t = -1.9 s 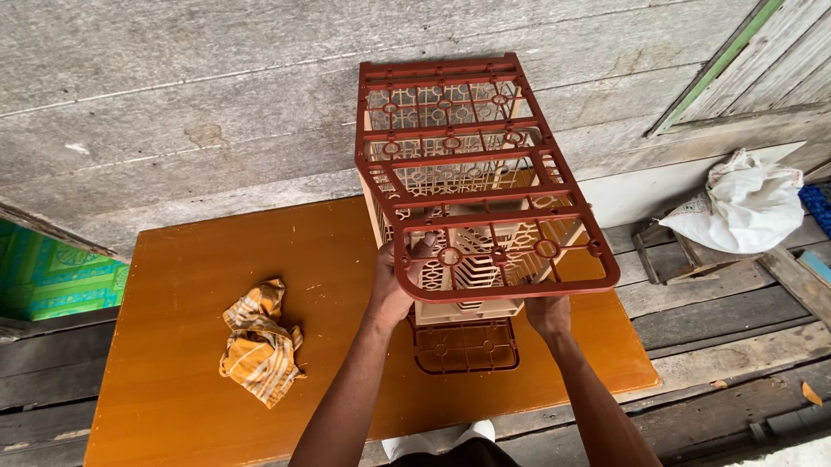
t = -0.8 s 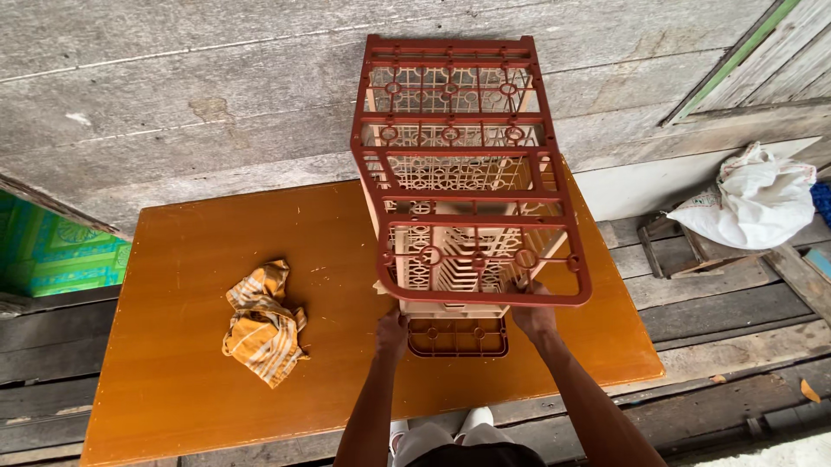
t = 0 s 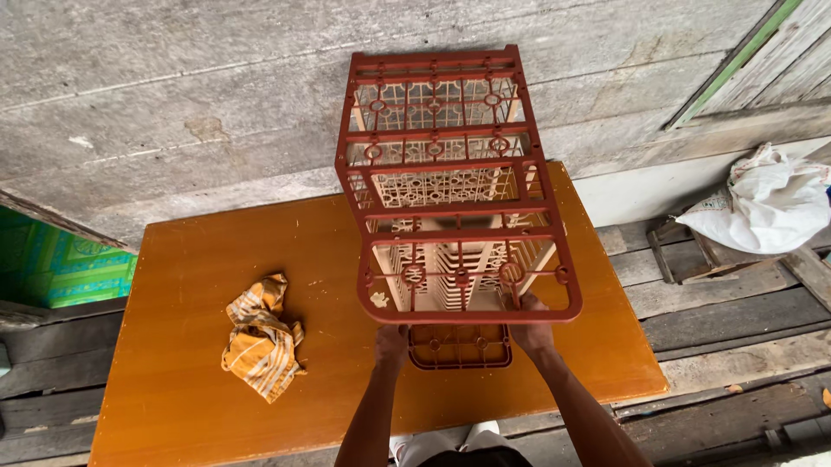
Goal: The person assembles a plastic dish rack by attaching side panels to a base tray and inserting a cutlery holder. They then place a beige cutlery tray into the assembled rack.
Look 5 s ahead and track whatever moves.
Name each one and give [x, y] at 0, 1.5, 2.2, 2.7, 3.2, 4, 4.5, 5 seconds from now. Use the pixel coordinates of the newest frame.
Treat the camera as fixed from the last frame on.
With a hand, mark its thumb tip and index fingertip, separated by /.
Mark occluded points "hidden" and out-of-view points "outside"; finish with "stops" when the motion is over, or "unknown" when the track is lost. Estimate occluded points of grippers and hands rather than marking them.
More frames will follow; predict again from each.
red and beige plastic dish rack: [448, 185] [448, 191] [446, 194] [448, 185] [448, 200] [440, 204] stops
beige slotted plastic tray: [454, 272] [462, 279] [461, 284] [457, 276] [458, 287] [448, 292] [437, 293] [445, 297]
left hand: [408, 320]/[404, 315] [500, 216]/[485, 227] [470, 238]/[470, 223] [464, 218]/[462, 212] [437, 192]/[443, 192] [363, 253]/[372, 251] [402, 280]/[411, 262] [408, 269]/[410, 260]
right hand: [506, 301]/[511, 308] [539, 245]/[535, 227] [535, 250]/[530, 231] [539, 243]/[534, 229] [546, 248]/[540, 234] [603, 238]/[600, 213] [418, 240]/[411, 223] [410, 241]/[409, 225]

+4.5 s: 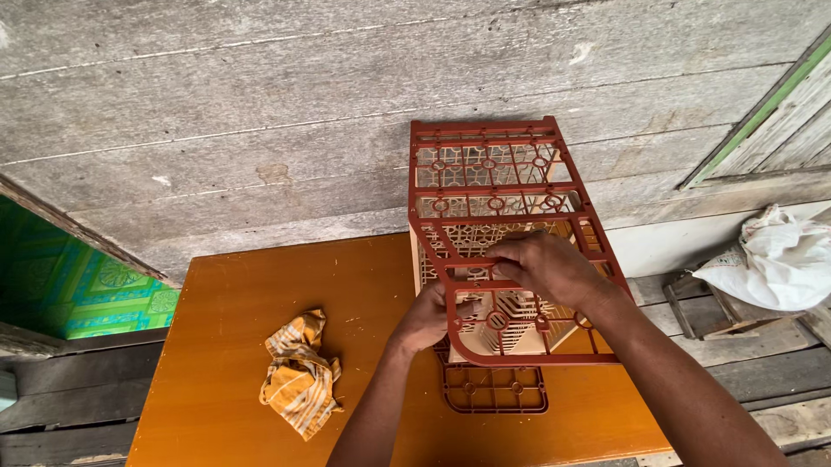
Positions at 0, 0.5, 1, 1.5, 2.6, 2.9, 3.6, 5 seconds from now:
red and beige plastic dish rack: [509, 236] [507, 237] [505, 236] [504, 236] [500, 234] [497, 238] [491, 238] [499, 231]
left hand: [473, 307]/[480, 291] [469, 298]/[471, 289] [468, 296]/[470, 290] [460, 297]/[468, 291] [462, 313]/[469, 295] [454, 324]/[452, 292] [509, 383]/[501, 314] [509, 369]/[497, 337]
right hand: [496, 270]/[488, 255] [491, 271]/[488, 257] [491, 271]/[487, 259] [491, 267]/[488, 255] [483, 264]/[477, 252] [580, 222]/[567, 214] [571, 321]/[571, 319] [590, 320]/[585, 318]

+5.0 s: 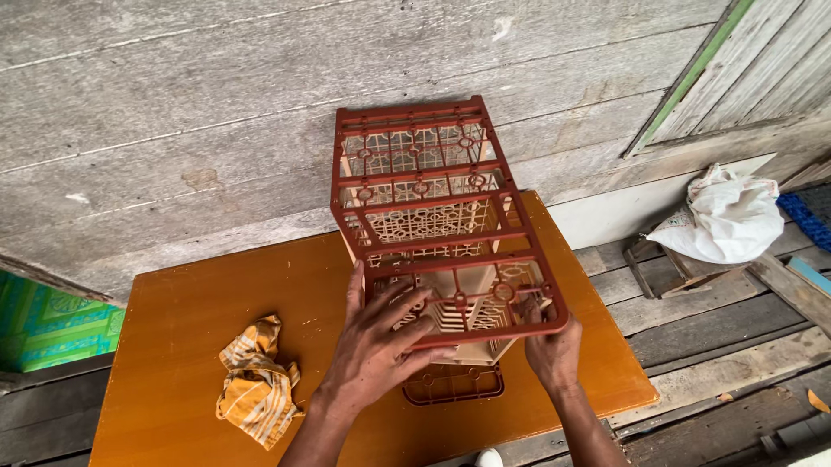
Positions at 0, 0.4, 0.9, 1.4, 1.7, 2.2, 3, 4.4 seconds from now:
red and beige plastic dish rack: [431, 221] [434, 221] [439, 222] [434, 226] [441, 227] [433, 226] [412, 224] [416, 229]
beige slotted plastic tray: [454, 314] [457, 314] [448, 315] [440, 319] [459, 318] [435, 320] [415, 319] [417, 323]
left hand: [443, 361]/[429, 329] [447, 367]/[435, 330] [541, 322]/[530, 299] [538, 311]/[540, 301] [362, 265]/[359, 261] [376, 304]/[390, 289] [385, 323]/[397, 309] [373, 322]/[388, 315]
right hand: [531, 302]/[527, 300] [525, 310]/[521, 304] [532, 317]/[526, 308] [530, 310]/[527, 298] [536, 308]/[532, 302] [618, 328]/[625, 296] [402, 365]/[398, 335] [431, 291]/[425, 269]

